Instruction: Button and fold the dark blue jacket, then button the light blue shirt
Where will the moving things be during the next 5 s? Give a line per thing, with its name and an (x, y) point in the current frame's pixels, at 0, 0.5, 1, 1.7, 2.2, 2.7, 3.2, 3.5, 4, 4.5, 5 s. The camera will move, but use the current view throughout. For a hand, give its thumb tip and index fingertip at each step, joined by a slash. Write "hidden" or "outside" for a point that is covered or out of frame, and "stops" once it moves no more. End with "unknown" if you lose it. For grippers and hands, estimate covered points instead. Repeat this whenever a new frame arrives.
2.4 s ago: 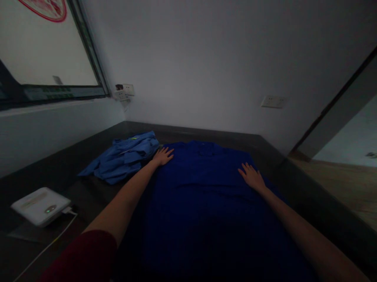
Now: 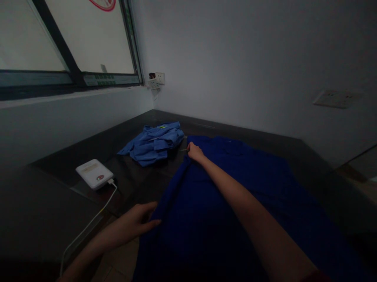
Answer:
dark blue jacket: (236, 205) (238, 212) (257, 211) (280, 223) (277, 229) (275, 232) (245, 208) (233, 197) (239, 208) (238, 206) (237, 203)
right hand: (190, 153)/(188, 149) (200, 150)/(196, 143) (232, 140)/(229, 133) (293, 163)/(292, 158) (301, 182)/(301, 176) (312, 204)/(317, 195) (283, 187)/(281, 172) (266, 171)/(262, 164) (287, 200)/(281, 187) (312, 280)/(292, 249) (316, 280)/(286, 249)

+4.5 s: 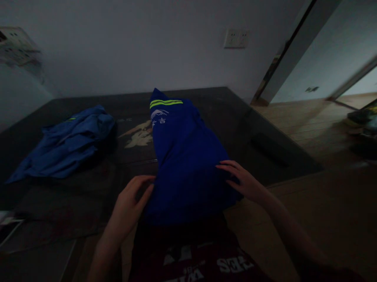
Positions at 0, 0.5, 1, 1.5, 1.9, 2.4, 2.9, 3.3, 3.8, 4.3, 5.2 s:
left hand: (152, 186)/(154, 179) (160, 209)/(159, 185) (148, 207)/(154, 196) (149, 212)/(152, 199) (150, 212)/(151, 195) (147, 206)/(148, 196) (152, 226)/(165, 213) (152, 216)/(147, 193) (161, 212)/(149, 190) (158, 212)/(158, 193) (160, 217)/(162, 205)
right hand: (227, 179)/(215, 169) (226, 178)/(208, 172) (237, 154)/(227, 146) (225, 203)/(219, 180) (231, 201)/(216, 186) (234, 178)/(223, 178) (245, 196)/(235, 186) (237, 184)/(237, 175) (237, 183)/(234, 172) (241, 183)/(232, 178) (235, 188)/(233, 181)

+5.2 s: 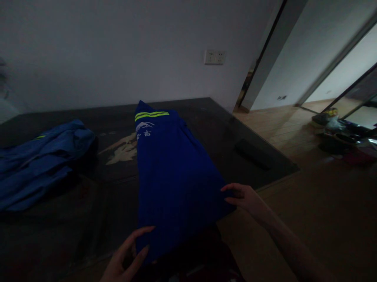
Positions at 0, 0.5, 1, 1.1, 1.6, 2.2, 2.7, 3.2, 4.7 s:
dark blue jacket: (176, 179) (177, 179) (176, 178) (176, 179) (176, 180) (176, 180) (181, 172) (182, 169) (183, 170)
left hand: (146, 243)/(149, 227) (143, 228)/(140, 205) (137, 231)/(140, 212) (141, 233)/(145, 214) (141, 237)/(148, 219) (137, 207)/(146, 196) (180, 140)/(183, 135) (188, 131)/(188, 128) (191, 130)/(194, 126)
right hand: (224, 198)/(222, 191) (225, 194)/(217, 180) (224, 197)/(220, 191) (223, 199)/(220, 193) (224, 199)/(220, 194) (222, 159)/(216, 157) (194, 164)/(188, 156) (203, 155)/(199, 146) (209, 159)/(202, 151)

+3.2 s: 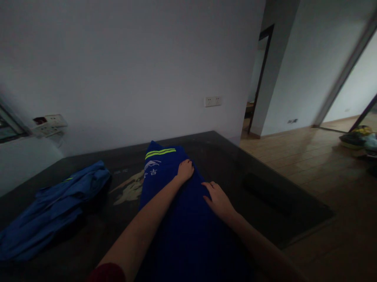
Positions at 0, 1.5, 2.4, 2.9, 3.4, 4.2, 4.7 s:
dark blue jacket: (186, 210) (187, 211) (186, 221) (185, 222) (180, 221) (177, 221) (176, 222)
left hand: (192, 166)/(192, 162) (195, 165)/(198, 160) (203, 176)/(201, 168) (201, 177)/(200, 165) (164, 216)/(171, 203) outside/(167, 266) outside
right hand: (206, 195)/(201, 184) (213, 199)/(206, 189) (200, 221)/(201, 201) (202, 222)/(199, 205) (196, 219)/(193, 203) (198, 236)/(193, 214) (201, 251)/(194, 225)

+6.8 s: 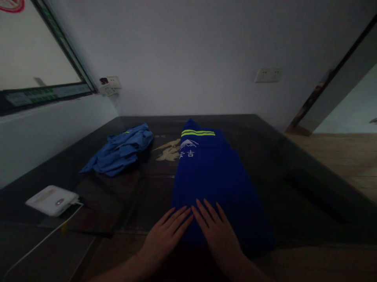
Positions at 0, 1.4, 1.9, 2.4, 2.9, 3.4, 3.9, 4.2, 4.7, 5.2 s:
dark blue jacket: (214, 186) (211, 187) (212, 188) (210, 186) (209, 186) (209, 187) (208, 185) (208, 180) (205, 170) (205, 166)
left hand: (179, 228)/(194, 217) (192, 167)/(191, 156) (199, 155)/(194, 147) (197, 150)/(192, 142) (195, 147)/(192, 140) (194, 147)/(191, 141) (195, 145)/(190, 138) (194, 140)/(190, 134) (194, 136)/(191, 130) (192, 135)/(190, 131)
right hand: (201, 228)/(191, 209) (223, 168)/(224, 155) (217, 157)/(223, 150) (217, 157)/(222, 150) (217, 157)/(222, 150) (217, 157)/(222, 150) (217, 157)/(222, 150) (214, 153)/(217, 144) (207, 135)/(211, 132) (206, 132)/(208, 129)

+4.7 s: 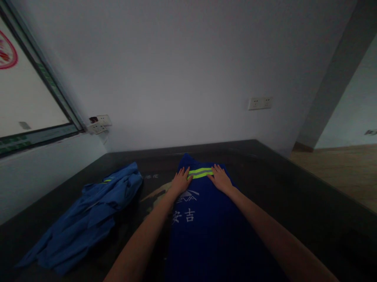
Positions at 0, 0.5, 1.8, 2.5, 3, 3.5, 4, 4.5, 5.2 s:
dark blue jacket: (212, 227) (211, 222) stops
left hand: (192, 176)/(189, 168) (190, 175)/(187, 169) (183, 156)/(182, 157) (186, 162)/(186, 157) (192, 169)/(192, 162) (193, 167)/(191, 160) (194, 168)/(194, 161) (188, 164)/(186, 159) (192, 166)/(192, 160)
right hand: (208, 174)/(212, 168) (207, 170)/(208, 165) (192, 159)/(192, 158) (195, 163)/(193, 163) (192, 163)/(190, 159) (212, 173)/(217, 168) (213, 173)/(218, 168) unknown

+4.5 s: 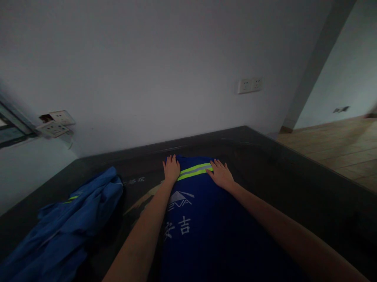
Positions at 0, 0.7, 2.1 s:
left hand: (177, 161)/(175, 156) (182, 163)/(182, 156) (186, 163)/(188, 160)

